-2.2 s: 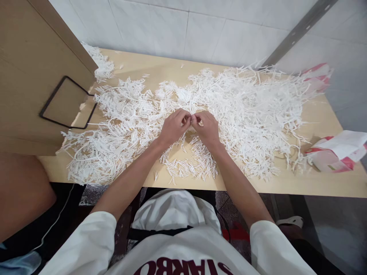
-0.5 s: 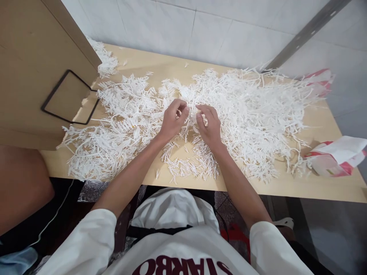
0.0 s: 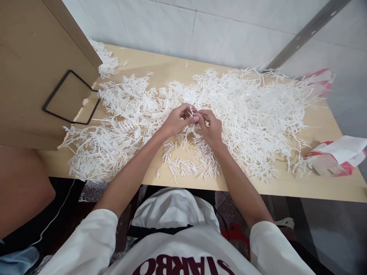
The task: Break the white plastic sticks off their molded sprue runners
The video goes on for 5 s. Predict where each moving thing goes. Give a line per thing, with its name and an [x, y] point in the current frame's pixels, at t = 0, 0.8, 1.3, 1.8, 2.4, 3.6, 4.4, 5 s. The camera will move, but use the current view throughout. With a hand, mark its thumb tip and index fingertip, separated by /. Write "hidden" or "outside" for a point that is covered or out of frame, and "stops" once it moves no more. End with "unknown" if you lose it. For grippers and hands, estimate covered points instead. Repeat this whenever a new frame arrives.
left hand: [201, 118]/[196, 113] [200, 119]/[195, 125] [194, 109]/[191, 113] [199, 118]/[197, 123] [195, 111]/[194, 104] [203, 120]/[198, 119] [197, 121]/[192, 126] [198, 118]/[194, 122]
right hand: [198, 116]/[196, 114] [203, 112]/[202, 119] [209, 106]/[205, 115] [200, 114]/[199, 122] [199, 115]/[194, 113] [202, 113]/[200, 115] [200, 116]/[198, 123] [198, 115]/[192, 112]

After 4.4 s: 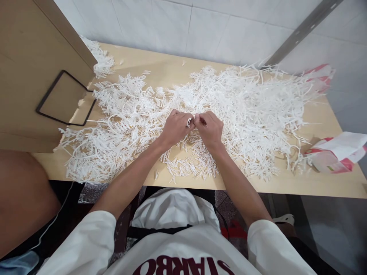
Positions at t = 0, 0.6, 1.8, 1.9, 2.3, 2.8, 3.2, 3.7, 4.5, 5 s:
left hand: [195, 120]/[190, 126] [196, 117]/[192, 121] [192, 114]/[192, 117] [193, 113]/[192, 117] [193, 115]/[193, 118] [192, 119]/[191, 122] [193, 113]/[192, 116] [194, 117]/[192, 121] [192, 113]/[190, 115] [196, 119]/[196, 119]
right hand: [198, 115]/[196, 122] [195, 114]/[190, 111] [199, 111]/[196, 113] [201, 111]/[196, 107] [194, 116]/[192, 117] [200, 113]/[200, 119] [204, 109]/[199, 104] [196, 110]/[195, 117] [195, 118]/[192, 116] [208, 103]/[203, 112]

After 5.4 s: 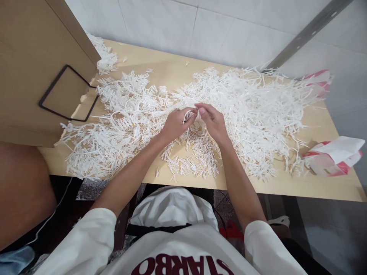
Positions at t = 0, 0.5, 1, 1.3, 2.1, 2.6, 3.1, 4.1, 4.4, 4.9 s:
small white plastic sprue with sticks: [190, 117] [192, 119] [193, 119] [197, 123] [192, 118] [192, 112] [193, 113] [193, 109] [193, 112] [193, 116]
left hand: [195, 115]/[195, 115] [198, 115]/[197, 117] [198, 116]/[195, 118] [202, 122]/[200, 125] [199, 115]/[197, 117] [188, 106]/[193, 101] [191, 108]/[193, 100] [198, 115]/[192, 104] [196, 115]/[194, 107] [201, 118]/[199, 116]
right hand: [200, 110]/[194, 106] [200, 114]/[200, 115] [200, 106]/[201, 113] [223, 100]/[218, 109] [200, 106]/[196, 115] [212, 103]/[210, 96] [204, 107]/[204, 101] [204, 108]/[202, 103] [202, 111]/[202, 107] [201, 112]/[197, 109]

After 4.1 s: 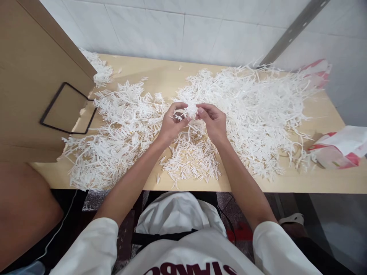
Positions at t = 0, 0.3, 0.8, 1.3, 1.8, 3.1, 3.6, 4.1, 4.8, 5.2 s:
small white plastic sprue with sticks: [189, 113] [188, 116] [189, 120] [190, 123] [187, 122] [186, 122] [186, 126] [186, 121] [186, 123] [180, 121]
left hand: [193, 118]/[187, 108] [192, 118]/[190, 111] [197, 120]/[196, 119] [195, 120]/[194, 121] [194, 116]/[190, 120] [193, 115]/[190, 118] [193, 115]/[188, 126] [193, 113]/[190, 116] [191, 120]/[188, 122] [182, 109]/[180, 112]
right hand: [199, 111]/[197, 106] [197, 114]/[197, 110] [196, 115]/[193, 113] [211, 102]/[206, 108] [198, 111]/[199, 121] [198, 114]/[194, 114] [201, 114]/[204, 128] [194, 117]/[192, 117] [192, 124]/[195, 128] [195, 116]/[193, 118]

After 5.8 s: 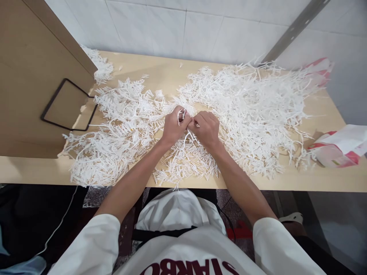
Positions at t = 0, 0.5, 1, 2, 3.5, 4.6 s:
small white plastic sprue with sticks: [186, 121] [180, 117] [182, 119] [185, 119] [195, 120] hidden
left hand: [189, 114]/[186, 119] [184, 106]/[184, 109] [189, 110]/[185, 114] [174, 96]/[185, 100] [180, 109]/[178, 102] [183, 108]/[177, 94]
right hand: [194, 117]/[193, 126] [198, 112]/[191, 107] [187, 118]/[189, 124] [201, 112]/[191, 111] [219, 108]/[217, 117] [191, 113]/[192, 105]

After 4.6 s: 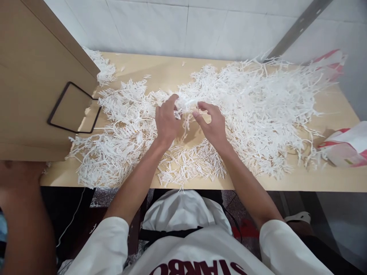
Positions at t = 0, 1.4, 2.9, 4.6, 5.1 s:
large branched white plastic sprue: [194, 103] [198, 109] [194, 106] [247, 111] [263, 116]
handful of white plastic sticks: hidden hidden [171, 106] [165, 111] [145, 101]
left hand: [187, 108]/[180, 95] [197, 118]/[195, 99] [178, 105]/[174, 96] [170, 98]/[165, 98] [144, 87]/[141, 85]
right hand: [196, 114]/[196, 106] [196, 116]/[208, 124] [204, 117]/[213, 118] [271, 99]/[254, 100] [288, 94]/[260, 97]

